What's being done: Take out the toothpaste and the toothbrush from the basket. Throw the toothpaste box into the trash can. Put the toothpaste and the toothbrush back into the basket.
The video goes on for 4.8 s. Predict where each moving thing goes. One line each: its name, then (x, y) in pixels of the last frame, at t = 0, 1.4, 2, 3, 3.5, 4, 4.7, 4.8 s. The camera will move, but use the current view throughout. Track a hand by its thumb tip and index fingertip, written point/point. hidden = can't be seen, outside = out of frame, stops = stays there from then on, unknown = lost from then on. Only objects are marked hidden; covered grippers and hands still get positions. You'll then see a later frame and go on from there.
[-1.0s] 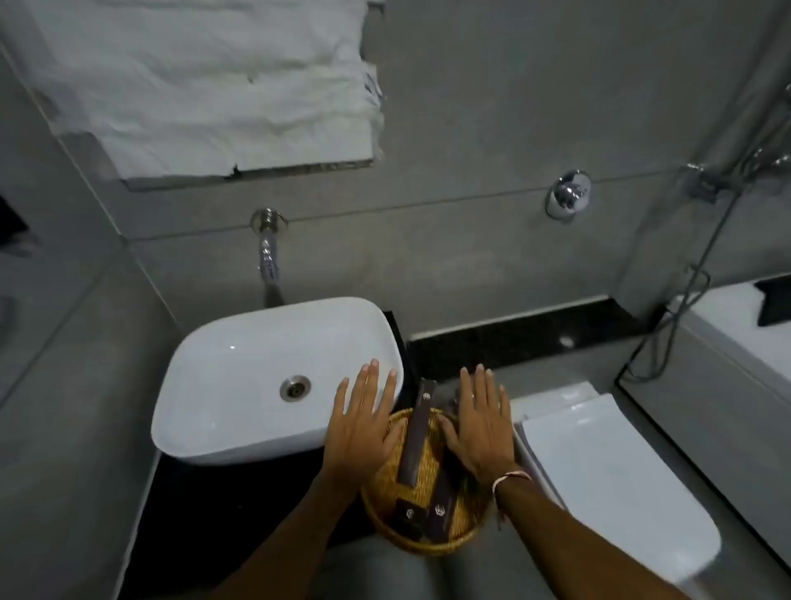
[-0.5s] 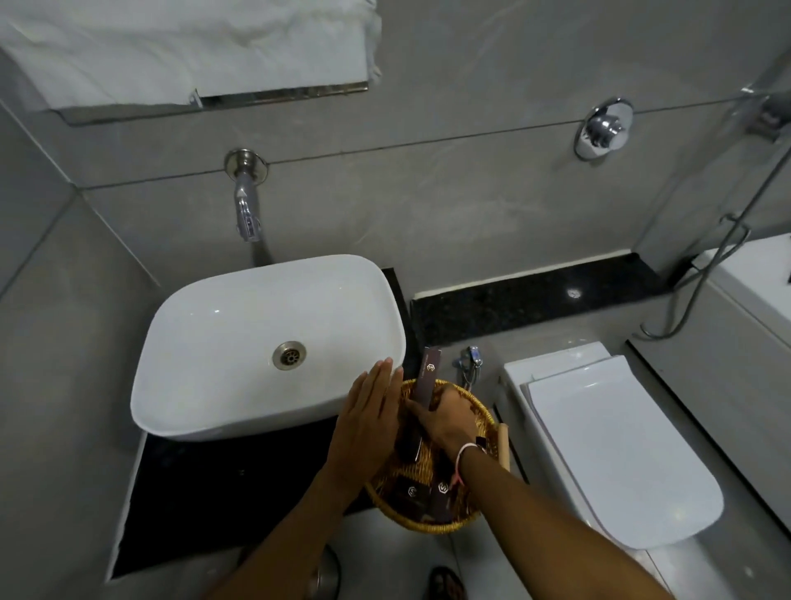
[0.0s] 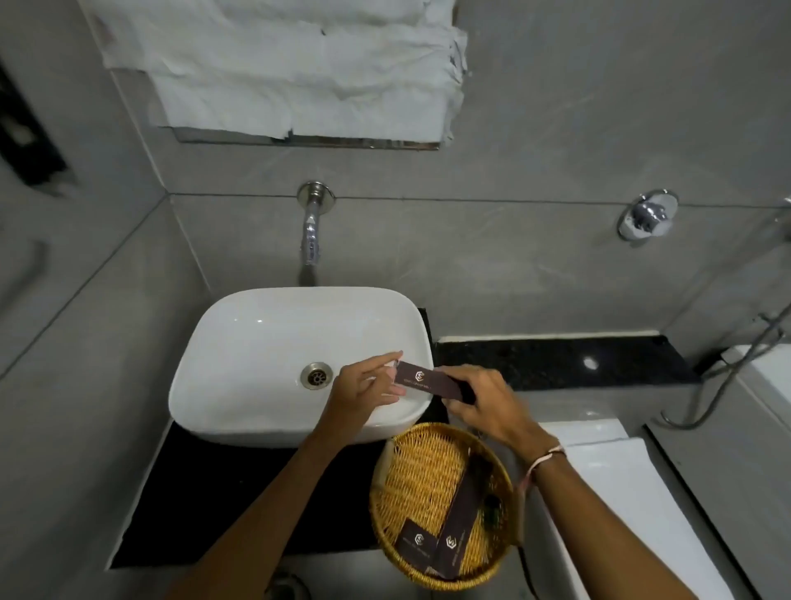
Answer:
long dark brown toothpaste box: (435, 384) (318, 332) (148, 478) outside outside hidden hidden hidden
small red and blue toothpaste tube: hidden (288, 410) outside outside outside outside (219, 406) (203, 411)
white toothbrush: hidden (283, 429) outside outside outside outside (316, 435) (353, 433)
left hand: (390, 366)/(400, 349) (281, 404)/(297, 398) outside outside outside outside (244, 402)/(238, 400) (227, 410)/(211, 400)
right hand: (445, 403)/(437, 370) (345, 323)/(317, 323) (159, 522)/(171, 485) outside/(264, 592) outside/(226, 582) outside/(210, 507) (347, 440)/(354, 446) (377, 439)/(380, 448)

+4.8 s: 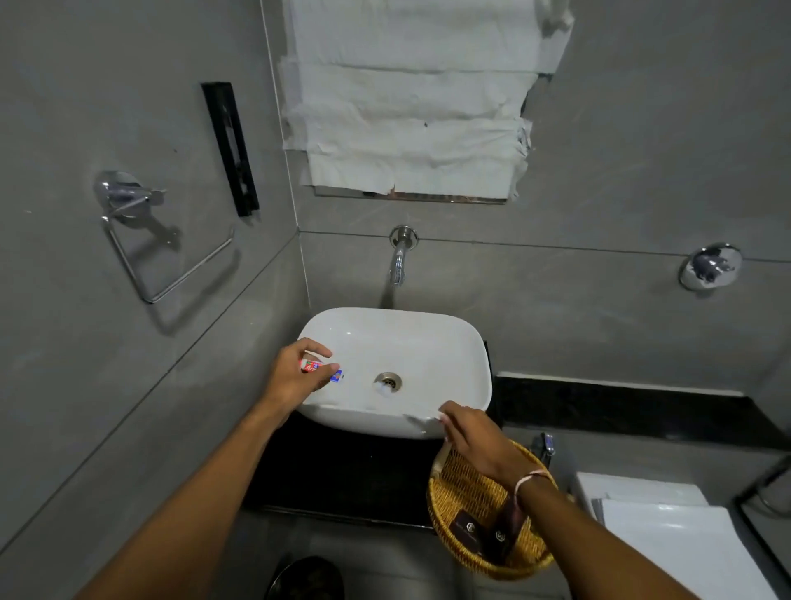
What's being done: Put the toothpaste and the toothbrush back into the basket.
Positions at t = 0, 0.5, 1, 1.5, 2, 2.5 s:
small red and blue toothpaste tube: (321, 369) (415, 418) (485, 452) (485, 457) (488, 455) hidden
white toothbrush: (423, 408) (496, 435) (529, 435) (526, 454) (511, 458) (506, 464)
left hand: (335, 372)/(328, 361) (424, 424)/(422, 412) (491, 456)/(482, 461) (485, 445)/(481, 456) (491, 454)/(487, 465) (492, 466)/(487, 464)
right hand: (442, 414)/(443, 425) (493, 462)/(487, 459) (524, 451)/(507, 449) (519, 471)/(519, 466) (507, 473)/(510, 469) (504, 468)/(505, 472)

